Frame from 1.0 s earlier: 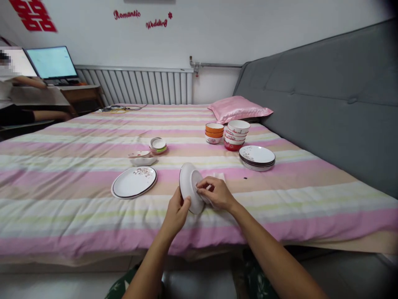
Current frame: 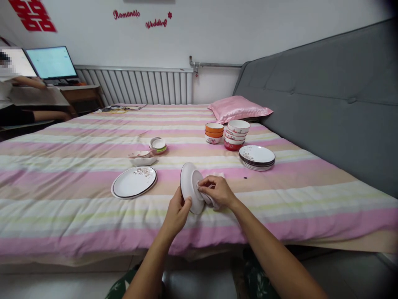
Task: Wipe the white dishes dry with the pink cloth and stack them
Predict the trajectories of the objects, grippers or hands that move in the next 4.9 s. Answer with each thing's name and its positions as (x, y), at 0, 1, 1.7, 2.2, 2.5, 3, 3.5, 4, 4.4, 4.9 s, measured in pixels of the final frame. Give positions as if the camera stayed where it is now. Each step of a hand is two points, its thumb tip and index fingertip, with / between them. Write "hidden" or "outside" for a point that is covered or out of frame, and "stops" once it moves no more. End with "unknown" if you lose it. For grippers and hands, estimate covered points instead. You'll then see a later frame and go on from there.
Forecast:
pink cloth: (211, 194) (213, 196) (213, 196) (216, 203) (213, 192) (213, 195) stops
left hand: (191, 196)/(193, 188) (197, 200)/(200, 193) (196, 200)/(199, 190) (193, 197)/(194, 192) (193, 197)/(195, 192) (198, 202)/(201, 192) (200, 203)/(203, 198) (195, 200)/(197, 191) (191, 197)/(193, 188) (190, 196)/(191, 187)
right hand: (200, 188)/(199, 186) (202, 178)/(201, 176) (207, 181)/(207, 180) (206, 198)/(205, 196) (201, 202)/(201, 198) (201, 177)/(202, 174) (207, 173)/(206, 171) (206, 184)/(206, 184) (205, 191)/(207, 194) (205, 181)/(204, 180)

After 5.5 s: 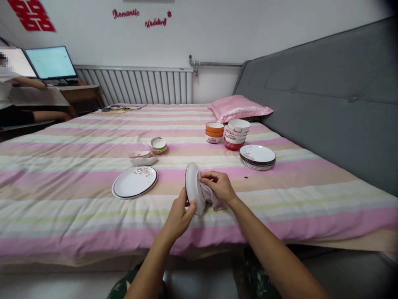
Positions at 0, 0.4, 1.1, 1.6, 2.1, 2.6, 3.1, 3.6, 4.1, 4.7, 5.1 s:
pink cloth: (210, 194) (213, 196) (214, 196) (213, 199) (216, 204) (216, 199) (211, 195) (213, 196) (214, 197) (216, 200) (215, 203)
right hand: (202, 179)/(200, 176) (205, 179)/(203, 177) (207, 178)/(206, 177) (202, 190)/(200, 188) (208, 202)/(205, 200) (209, 188)/(207, 187) (204, 176)/(202, 177) (206, 172)/(202, 169) (207, 181)/(206, 183) (209, 195)/(217, 199) (204, 199)/(213, 202)

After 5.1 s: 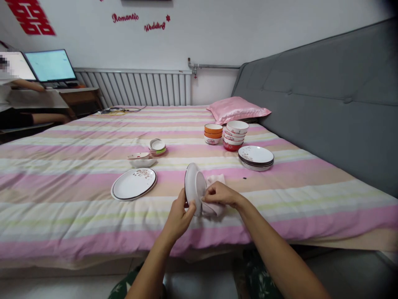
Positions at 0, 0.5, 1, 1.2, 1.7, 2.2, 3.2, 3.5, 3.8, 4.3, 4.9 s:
white plate with dark rim: (195, 189) (192, 188) (197, 190) (200, 190) (194, 189) (184, 192) (183, 197) (186, 196) (200, 202) (196, 201) (196, 202)
pink cloth: (214, 203) (211, 191) (208, 195) (211, 196) (210, 195) (215, 189) (227, 168) (217, 174) (218, 178) (211, 183) (210, 181)
left hand: (194, 201)/(197, 195) (193, 201)/(195, 188) (199, 205)/(202, 196) (200, 206)/(204, 197) (195, 202)/(197, 190) (177, 198)/(176, 190) (175, 196)/(172, 193) (176, 196)/(174, 192) (189, 197)/(191, 195) (187, 195)/(189, 196) (183, 201)/(183, 207)
right hand: (203, 200)/(212, 203) (195, 188)/(194, 187) (204, 178)/(203, 176) (208, 173)/(207, 172) (205, 178)/(202, 172) (215, 172)/(216, 173) (230, 165)/(228, 170) (213, 173)/(217, 182) (206, 185)/(205, 189) (204, 207)/(194, 198) (194, 203)/(186, 194)

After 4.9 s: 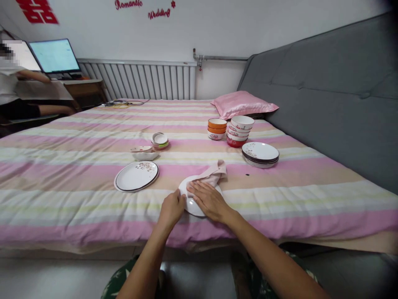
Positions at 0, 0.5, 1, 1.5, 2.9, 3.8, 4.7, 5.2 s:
pink cloth: (212, 176) (219, 175) (223, 177) (224, 177) (224, 176) (226, 181) (227, 185) hidden
left hand: (184, 195)/(184, 200) (182, 196)/(184, 199) (183, 195)/(184, 200) (184, 195)/(184, 200) (183, 196)/(183, 200) (184, 195)/(183, 200) (184, 195)/(185, 199) (184, 190)/(180, 186)
right hand: (195, 197)/(187, 188) (199, 189)/(195, 180) (209, 190)/(207, 184) (210, 192)/(209, 183) (210, 187)/(209, 182) (214, 198)/(214, 191) (213, 201)/(210, 196) unknown

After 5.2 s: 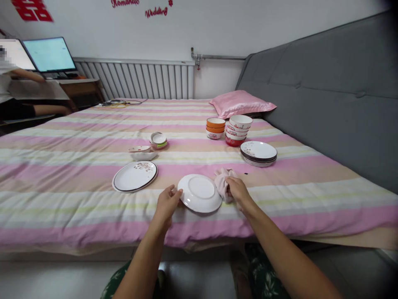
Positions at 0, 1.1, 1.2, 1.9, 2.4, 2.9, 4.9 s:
white plate with dark rim: (200, 193) (197, 192) (196, 193) (194, 182) (190, 182) (192, 187) (204, 187)
left hand: (183, 190)/(179, 185) (179, 188)/(182, 185) (177, 188)/(180, 185) (199, 191)/(192, 174) (196, 189)/(188, 177) (191, 195)/(191, 184) (209, 205)/(213, 189)

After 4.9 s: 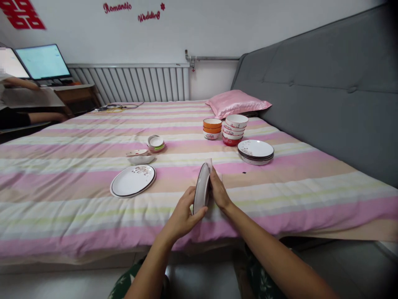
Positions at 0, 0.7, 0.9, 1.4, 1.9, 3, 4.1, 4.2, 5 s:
white plate with dark rim: (201, 189) (195, 193) (195, 191) (199, 190) (200, 185) (188, 186) stops
left hand: (206, 207)/(210, 190) (201, 204)/(202, 189) (201, 205)/(202, 189) (204, 208)/(206, 190) (201, 204)/(202, 188) (192, 191)/(188, 181) (190, 188)/(182, 179) stops

